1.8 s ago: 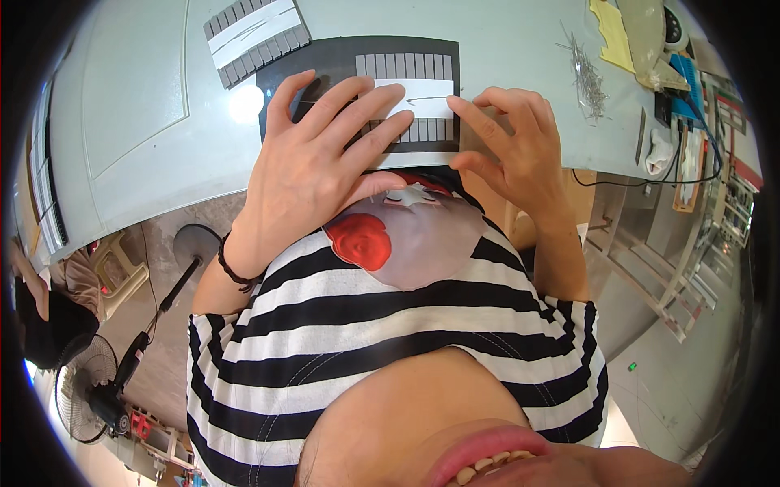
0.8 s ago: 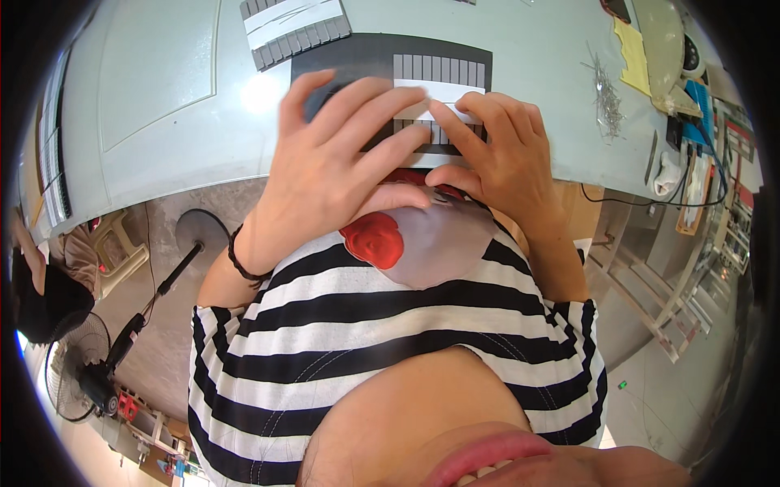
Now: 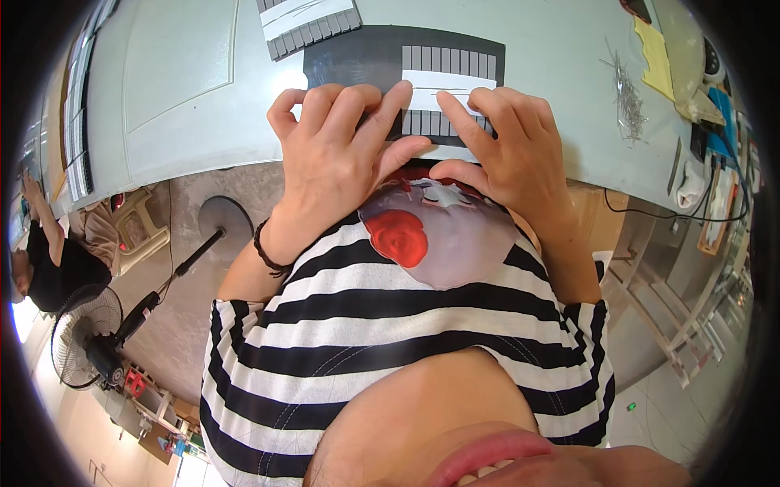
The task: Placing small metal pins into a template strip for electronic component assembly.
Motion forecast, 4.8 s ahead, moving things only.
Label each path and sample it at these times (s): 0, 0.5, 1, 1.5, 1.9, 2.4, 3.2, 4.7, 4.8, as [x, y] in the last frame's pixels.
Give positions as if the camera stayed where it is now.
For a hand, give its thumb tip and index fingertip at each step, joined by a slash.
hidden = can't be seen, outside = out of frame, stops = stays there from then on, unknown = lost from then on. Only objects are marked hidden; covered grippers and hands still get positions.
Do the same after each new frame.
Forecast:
gray striped cell panel with white band and metal leads: [448, 93] [446, 94] [446, 94] [445, 93] [444, 93] [444, 92] [432, 90] [453, 89] [451, 90]
left hand: [419, 144]/[407, 91] [440, 145]/[429, 92] [441, 142]/[429, 91] [446, 138]/[439, 83] [447, 139]/[444, 92] [447, 140]/[447, 90] [420, 137]/[419, 88] [452, 143]/[452, 90] [452, 146]/[452, 90]
right hand: [435, 171]/[445, 103] [433, 172]/[445, 104] [436, 167]/[469, 105] [437, 168]/[467, 105] [438, 169]/[463, 107] [439, 168]/[463, 107] [716, 106]/[717, 112] [480, 85]/[518, 78] [477, 85]/[515, 78]

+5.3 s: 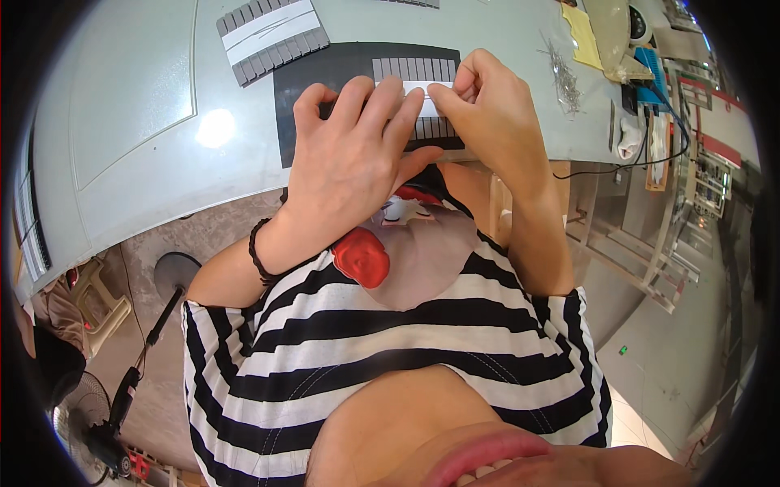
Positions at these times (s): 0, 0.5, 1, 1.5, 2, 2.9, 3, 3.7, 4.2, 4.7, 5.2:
gray striped cell panel with white band and metal leads: [414, 99] [405, 102] [404, 100] [400, 104] [399, 102] [265, 22] [251, 17] [263, 37] stops
left hand: [417, 152]/[417, 99] [405, 156]/[404, 94] [360, 178]/[356, 137] [411, 183]/[423, 129] [384, 184]/[408, 148] [233, 54]/[263, 22] [222, 48]/[249, 17] [275, 4]/outside outside outside outside
right hand: [437, 91]/[461, 94] [429, 92]/[465, 108] [416, 90]/[462, 111] [475, 77]/[474, 106] [485, 90]/[480, 76] [488, 95]/[480, 86] [488, 97]/[479, 87] [473, 1]/outside outside outside [463, 1]/outside

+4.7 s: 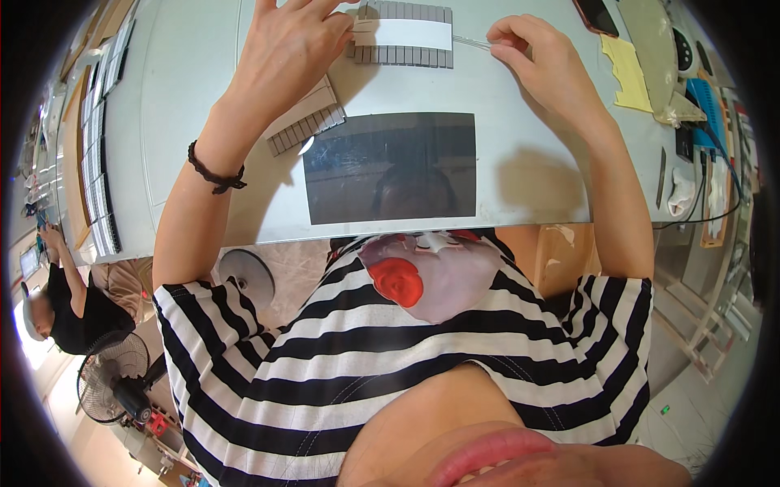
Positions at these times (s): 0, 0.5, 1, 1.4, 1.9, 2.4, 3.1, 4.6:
gray striped cell panel with white band and metal leads: [403, 34] [406, 38] [423, 58] [424, 55] [437, 143] [431, 171] [428, 172] [435, 168]
left hand: [344, 33]/[336, 34] [347, 36]/[342, 34] [355, 68]/[355, 65] [353, 65]/[355, 62] [352, 142]/[360, 139] [401, 217]/[414, 181] [419, 228]/[425, 187] [425, 230]/[433, 185]
right hand: [497, 46]/[498, 37] [499, 50]/[498, 41] [507, 56]/[504, 53] [505, 39]/[495, 31] [521, 139]/[506, 111] [516, 171]/[502, 139] [457, 180]/[441, 152] [446, 219]/[457, 174]

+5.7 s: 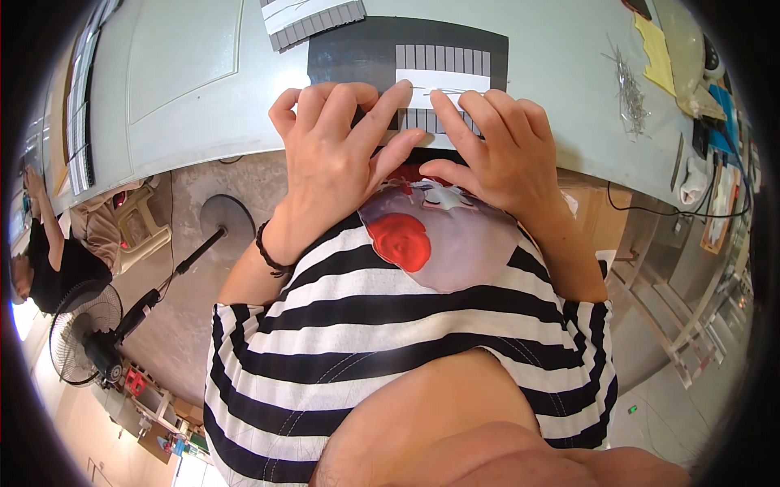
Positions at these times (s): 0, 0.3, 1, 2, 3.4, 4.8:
gray striped cell panel with white band and metal leads: [444, 90] [441, 90] [442, 91] [439, 90] [421, 81] [465, 85]
left hand: [410, 136]/[405, 90] [422, 130]/[417, 89] [428, 133]/[428, 89] [434, 133]/[439, 90] [420, 136]/[416, 78] [465, 143]/[463, 82]
right hand: [426, 165]/[439, 102] [426, 167]/[437, 103] [429, 178]/[442, 108] [435, 169]/[459, 102] [723, 106]/[719, 105] [488, 78]/[519, 81]

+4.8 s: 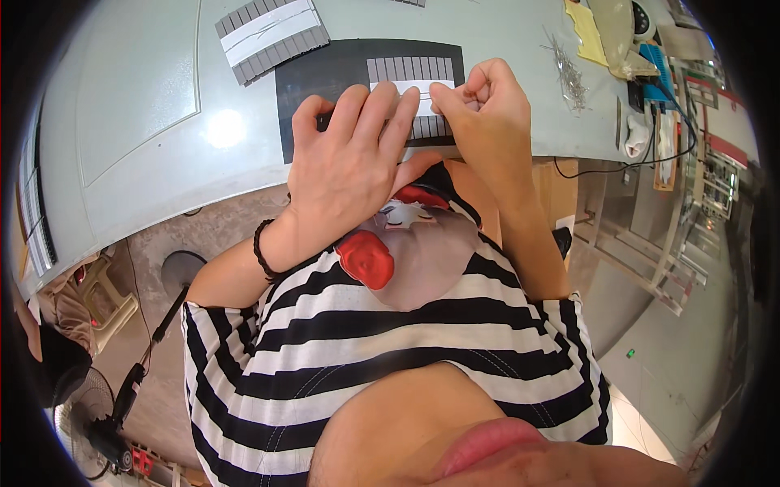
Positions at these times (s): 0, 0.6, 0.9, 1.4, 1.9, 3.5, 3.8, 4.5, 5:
gray striped cell panel with white band and metal leads: [412, 99] [415, 98] [407, 98] [381, 145] [259, 22] [262, 35] stops
gray striped cell panel with white band and metal leads: outside outside outside outside outside outside outside outside [426, 21]
left hand: [421, 154]/[413, 96] [422, 154]/[414, 95] [416, 156]/[407, 97] [346, 172]/[372, 137] [231, 57]/[256, 15] outside outside outside [330, 23]/[330, 16]
right hand: [434, 88]/[462, 86] [433, 99]/[469, 115] [434, 88]/[469, 109] [481, 77]/[496, 96] [480, 49]/[497, 63] outside outside outside [510, 34]/[513, 35]

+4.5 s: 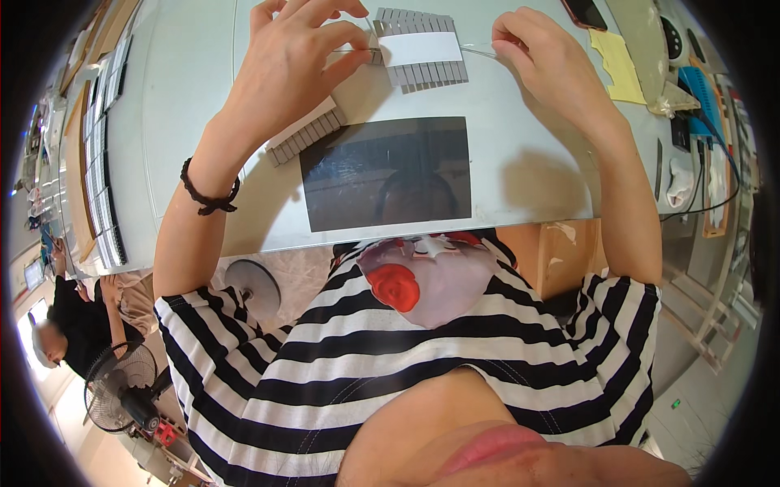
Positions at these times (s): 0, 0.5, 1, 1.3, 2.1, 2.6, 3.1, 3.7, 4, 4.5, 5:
gray striped cell panel with white band and metal leads: [420, 50] [433, 100] [428, 167] [431, 167] [431, 167] [431, 167] [431, 167] [430, 163] stops
left hand: [352, 56]/[353, 50] [355, 104]/[352, 100] [344, 172]/[348, 163] [317, 173]/[312, 148] [268, 191]/[240, 175] [271, 190]/[240, 172] [289, 194]/[261, 173] [445, 225]/[439, 174] stops
right hand: [498, 40]/[507, 39] [526, 94]/[530, 94] [515, 159]/[519, 149] unknown

